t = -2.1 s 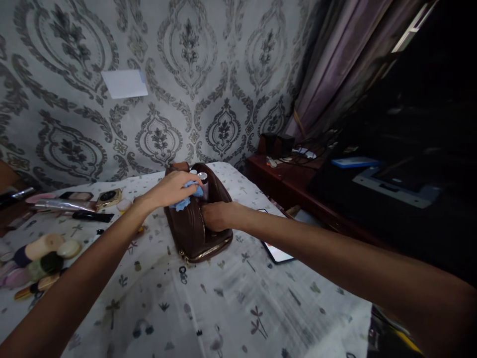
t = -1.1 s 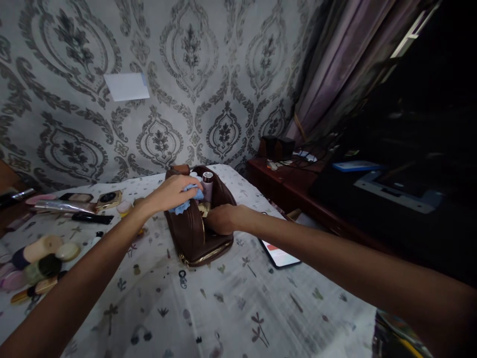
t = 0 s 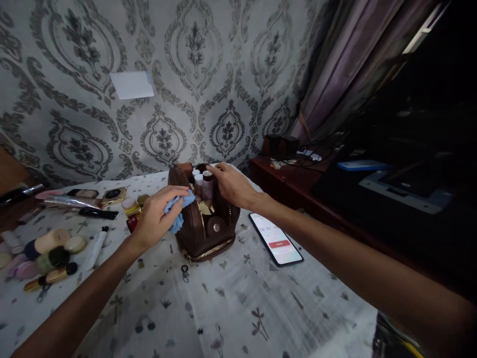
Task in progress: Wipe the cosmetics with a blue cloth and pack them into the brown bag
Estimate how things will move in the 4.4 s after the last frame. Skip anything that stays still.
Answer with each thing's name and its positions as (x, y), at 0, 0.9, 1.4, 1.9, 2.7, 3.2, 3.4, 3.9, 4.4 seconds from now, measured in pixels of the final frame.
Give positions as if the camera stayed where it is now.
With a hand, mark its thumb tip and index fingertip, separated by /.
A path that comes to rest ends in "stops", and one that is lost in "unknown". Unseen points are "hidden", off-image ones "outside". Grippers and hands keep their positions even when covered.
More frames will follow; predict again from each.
blue cloth: (178, 210) (163, 284) (163, 281) (119, 222) (114, 206) (112, 199) (113, 200) hidden hidden
left hand: (184, 198)/(191, 197) (168, 270)/(178, 271) (165, 269)/(176, 269) (114, 210)/(122, 206) (121, 194)/(121, 192) (108, 196)/(112, 190) (107, 199)/(111, 196) (121, 207)/(119, 202) (113, 209)/(115, 202)
right hand: (220, 181)/(206, 169) (206, 212)/(198, 207) (207, 211)/(203, 210) (175, 223)/(171, 222) (129, 301)/(129, 304) (131, 296)/(129, 306) (131, 295)/(128, 308) (129, 297)/(127, 309) (129, 301)/(127, 307)

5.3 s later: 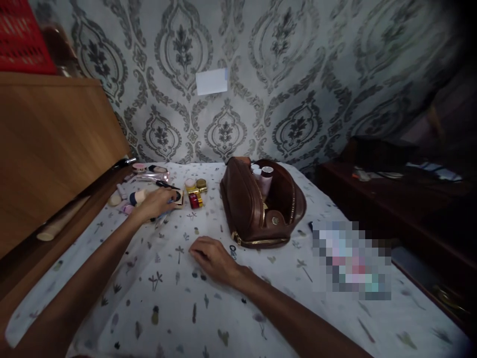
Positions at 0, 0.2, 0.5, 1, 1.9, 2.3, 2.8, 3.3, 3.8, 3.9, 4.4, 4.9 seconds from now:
black cosmetic tube with metallic cap: (168, 186) (168, 186) (168, 186) (168, 186) (168, 186) (172, 189) (170, 195) (174, 195) (176, 200) (173, 201) (162, 206) (165, 214)
square gold compact: (177, 198) (179, 198) (181, 199) (189, 220) (184, 216) stops
left hand: (176, 202)/(175, 200) (179, 200)/(177, 193) (180, 199)/(178, 192) (189, 227)/(189, 222) (167, 191)/(171, 187) (167, 191)/(172, 186) (172, 200)/(169, 199) (165, 199)/(170, 195) (171, 199)/(178, 199) (171, 200)/(176, 200) (157, 206)/(164, 207) (176, 199)/(172, 193)
right hand: (192, 252)/(190, 258) (192, 251)/(190, 258) (193, 251)/(191, 259) (191, 251)/(191, 259) (191, 250)/(190, 260) (191, 250)/(190, 259) (191, 251)/(190, 259) (191, 251)/(189, 259) (180, 254)/(173, 247) (170, 255)/(166, 243) (176, 245)/(175, 239) (180, 246)/(176, 245)

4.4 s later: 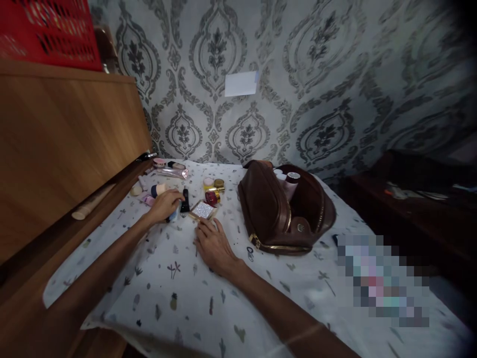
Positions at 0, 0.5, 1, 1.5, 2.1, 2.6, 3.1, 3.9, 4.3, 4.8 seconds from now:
blue cloth: (175, 211) (180, 207) (185, 202) (191, 227) (224, 241) (218, 239) (213, 237) (216, 236) (215, 236) (224, 236)
black cosmetic tube with metallic cap: (185, 200) (183, 210) (184, 201) (205, 248) (279, 260) (245, 252) (221, 252) (219, 246) (220, 246) (226, 245)
left hand: (178, 200)/(184, 201) (195, 195)/(191, 189) (194, 202)/(192, 190) (204, 222)/(204, 216) (228, 241)/(223, 240) (226, 236)/(218, 236) (220, 230)/(219, 231) (223, 246)/(217, 237) (222, 248)/(212, 235) (228, 253)/(227, 232)
right hand: (195, 240)/(193, 233) (198, 240)/(194, 239) (205, 231)/(199, 222) (219, 235)/(220, 235) (222, 243)/(230, 240) (227, 240)/(231, 239) (226, 241)/(228, 240) (227, 240)/(226, 236) (227, 241)/(227, 240) (230, 239)/(233, 248)

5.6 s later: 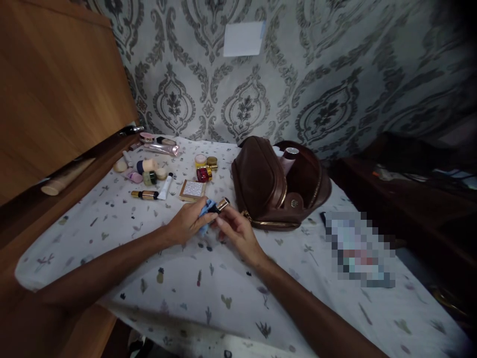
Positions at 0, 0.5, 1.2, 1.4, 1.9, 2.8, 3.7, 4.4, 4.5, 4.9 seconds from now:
blue cloth: (206, 213) (210, 216) (200, 209) (196, 212) (196, 211) (194, 210) (190, 205) stops
black cosmetic tube with metallic cap: (215, 208) (220, 212) (223, 230) (221, 232) (218, 227) (218, 227) (220, 218) (214, 214) (216, 215) (219, 217)
left hand: (215, 212)/(205, 215) (219, 215)/(205, 216) (207, 196)/(212, 194) (207, 197)/(214, 199) (205, 194)/(194, 207) (207, 197)/(204, 204) (199, 196)/(207, 189) (201, 191)/(195, 200) (200, 191)/(194, 199) (200, 191)/(195, 193)
right hand: (216, 219)/(212, 210) (212, 222)/(207, 213) (217, 217)/(214, 221) (214, 218)/(212, 223) (210, 226)/(211, 221) (208, 227)/(209, 214) (219, 214)/(220, 212) (215, 220)/(216, 212) (214, 222)/(215, 212) (216, 222)/(218, 208)

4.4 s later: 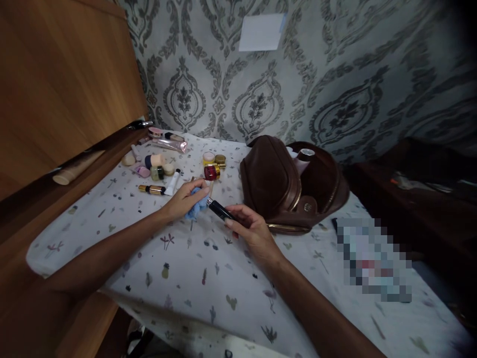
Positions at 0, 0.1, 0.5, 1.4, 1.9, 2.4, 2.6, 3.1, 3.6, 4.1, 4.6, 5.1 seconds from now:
blue cloth: (197, 203) (196, 203) (195, 203) (194, 196) (197, 201) (195, 200) (195, 201) (196, 203) (197, 205) (196, 205) (205, 212) (206, 219)
black cosmetic tube with metallic cap: (223, 213) (225, 214) (228, 216) (223, 208) (226, 213) (221, 211) (221, 212) (222, 209) (228, 212) (225, 211) (227, 207) (221, 223)
left hand: (211, 188)/(204, 197) (210, 189)/(203, 197) (210, 188)/(204, 190) (206, 183)/(204, 180) (205, 184)/(206, 188) (204, 185)/(206, 185) (204, 185)/(205, 184) (206, 184)/(206, 191) (207, 184)/(203, 193) (206, 184)/(205, 192) (221, 205)/(219, 189) (222, 225)/(230, 213)
right hand: (224, 219)/(224, 211) (223, 221)/(224, 211) (224, 221)/(227, 208) (227, 216)/(229, 205) (226, 219)/(225, 210) (225, 218)/(222, 211) (224, 218)/(221, 211) (225, 216)/(222, 211) (228, 218)/(228, 208) (226, 215)/(224, 211) (231, 212)/(228, 206) (237, 208)/(234, 206)

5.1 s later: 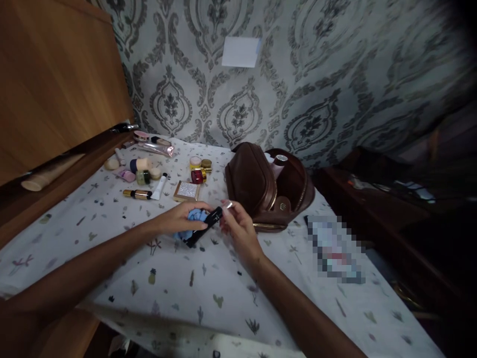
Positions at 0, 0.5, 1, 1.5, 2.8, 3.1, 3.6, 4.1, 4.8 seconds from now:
blue cloth: (193, 221) (207, 221) (192, 209) (183, 196) (203, 217) (206, 216) (207, 218) (230, 210) (239, 208)
black cosmetic tube with metallic cap: (207, 224) (220, 215) (208, 210) (198, 211) (214, 218) (220, 215) (228, 215) (277, 208) (352, 170)
left hand: (209, 226)/(216, 215) (211, 217)/(216, 202) (199, 202)/(194, 205) (189, 184)/(184, 194) (208, 225)/(198, 220) (206, 224)/(202, 222) (214, 229)/(204, 227) (250, 208)/(234, 213) (255, 201)/(239, 215)
right hand: (222, 209)/(220, 207) (215, 216)/(214, 214) (221, 210)/(221, 207) (215, 214)/(216, 212) (213, 217)/(211, 216) (222, 212)/(218, 212) (247, 203)/(241, 209) (328, 196)/(305, 197) (405, 161)/(385, 168)

